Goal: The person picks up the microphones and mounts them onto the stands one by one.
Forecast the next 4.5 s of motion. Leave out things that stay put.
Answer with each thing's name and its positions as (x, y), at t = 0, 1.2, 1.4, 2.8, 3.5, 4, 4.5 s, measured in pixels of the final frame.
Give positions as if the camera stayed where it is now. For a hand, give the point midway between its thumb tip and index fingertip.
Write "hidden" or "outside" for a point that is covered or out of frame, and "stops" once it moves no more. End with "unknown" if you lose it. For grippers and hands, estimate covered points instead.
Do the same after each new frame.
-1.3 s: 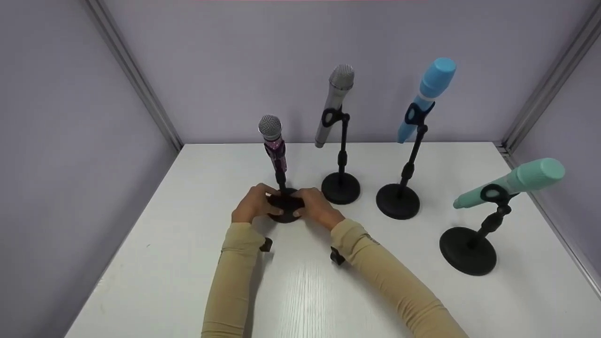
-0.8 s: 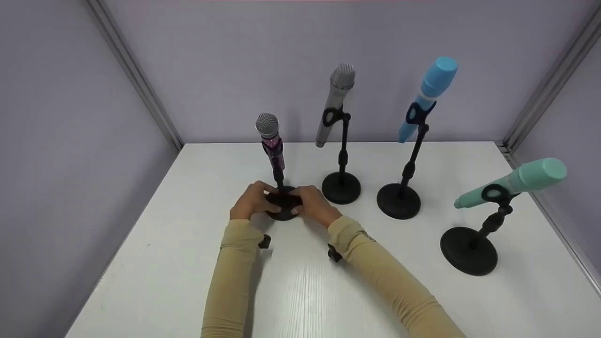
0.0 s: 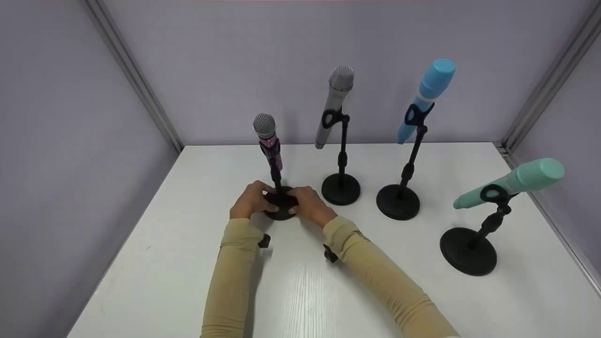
black stand with pink microphone: (276, 176) (272, 175) (272, 175) (255, 181) (253, 183) (252, 183) hidden
left hand: (275, 201) (271, 201) (271, 200) (255, 208) stops
right hand: (285, 205) (282, 204) (282, 204) (268, 210) stops

